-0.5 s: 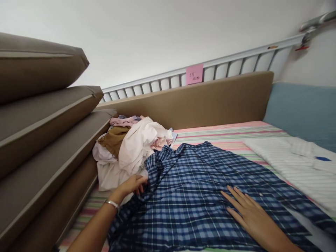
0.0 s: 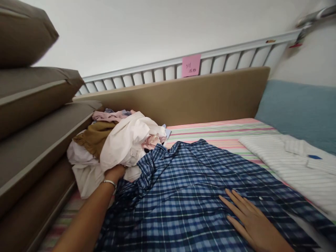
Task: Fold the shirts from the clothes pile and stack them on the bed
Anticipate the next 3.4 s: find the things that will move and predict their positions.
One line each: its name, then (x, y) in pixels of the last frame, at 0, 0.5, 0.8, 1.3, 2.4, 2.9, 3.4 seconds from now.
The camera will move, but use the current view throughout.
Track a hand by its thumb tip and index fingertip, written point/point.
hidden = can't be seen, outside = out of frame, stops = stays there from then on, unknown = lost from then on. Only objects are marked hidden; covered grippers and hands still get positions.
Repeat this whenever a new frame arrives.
blue plaid shirt: (194, 200) (197, 199) (201, 201) (192, 199) (194, 199) (194, 199) (173, 201)

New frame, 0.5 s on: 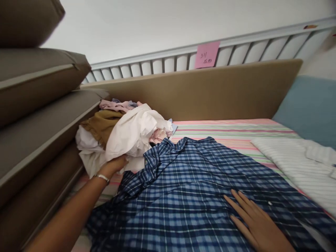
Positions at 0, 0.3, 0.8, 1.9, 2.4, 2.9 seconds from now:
blue plaid shirt: (200, 196) (204, 198) (195, 196) (196, 196) (197, 195) (175, 195)
left hand: (129, 159)/(129, 154) (134, 198)/(135, 181) (112, 168)/(113, 170) (136, 182)/(133, 171) (137, 179)/(131, 170) (134, 177)/(129, 168)

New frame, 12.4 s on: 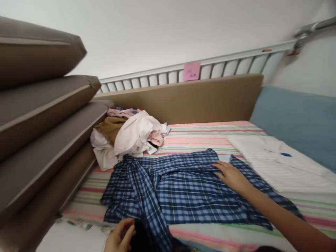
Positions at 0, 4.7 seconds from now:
blue plaid shirt: (184, 190) (171, 171)
left hand: (136, 225)/(135, 219) (134, 171)/(140, 165)
right hand: (216, 173)/(211, 166) (212, 152)/(216, 155)

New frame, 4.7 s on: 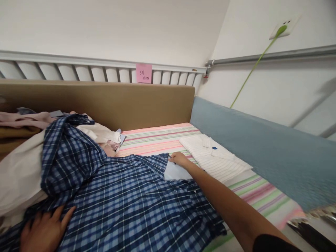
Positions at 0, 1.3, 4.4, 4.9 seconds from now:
blue plaid shirt: (126, 200) (128, 202) (126, 205) (137, 219)
right hand: (170, 159)/(173, 162) (160, 140)/(161, 142) (160, 157)/(160, 151) (171, 177)/(166, 168)

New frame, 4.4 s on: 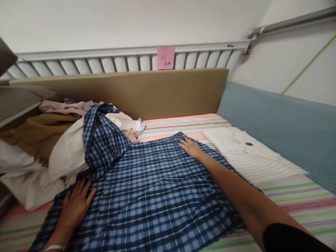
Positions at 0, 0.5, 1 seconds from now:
blue plaid shirt: (147, 185) (158, 198) (163, 191)
right hand: (181, 147)/(180, 142) (193, 168)/(187, 159) (202, 188)/(196, 176)

